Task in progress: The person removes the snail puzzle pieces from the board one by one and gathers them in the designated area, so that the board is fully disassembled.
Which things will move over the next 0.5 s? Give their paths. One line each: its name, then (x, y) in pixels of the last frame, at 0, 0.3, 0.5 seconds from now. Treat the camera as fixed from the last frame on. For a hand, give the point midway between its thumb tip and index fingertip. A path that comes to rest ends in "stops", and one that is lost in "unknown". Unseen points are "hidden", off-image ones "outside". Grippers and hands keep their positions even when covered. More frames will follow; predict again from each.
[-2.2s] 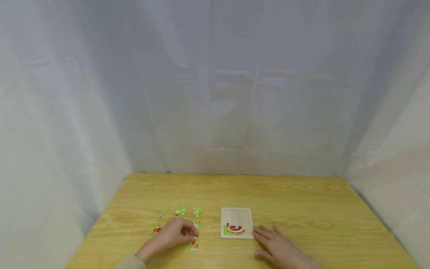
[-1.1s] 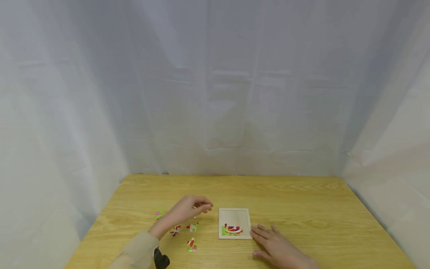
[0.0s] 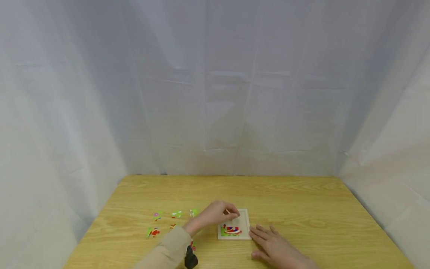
left hand: (232, 213) (231, 220) (230, 224)

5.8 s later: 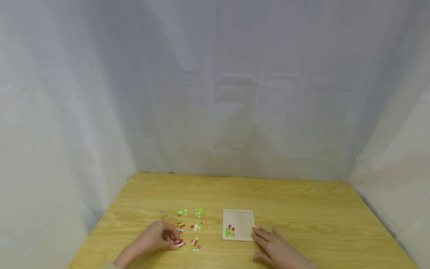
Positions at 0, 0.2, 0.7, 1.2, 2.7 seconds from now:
left hand: (173, 240) (173, 240) (176, 219) (188, 205) (224, 222)

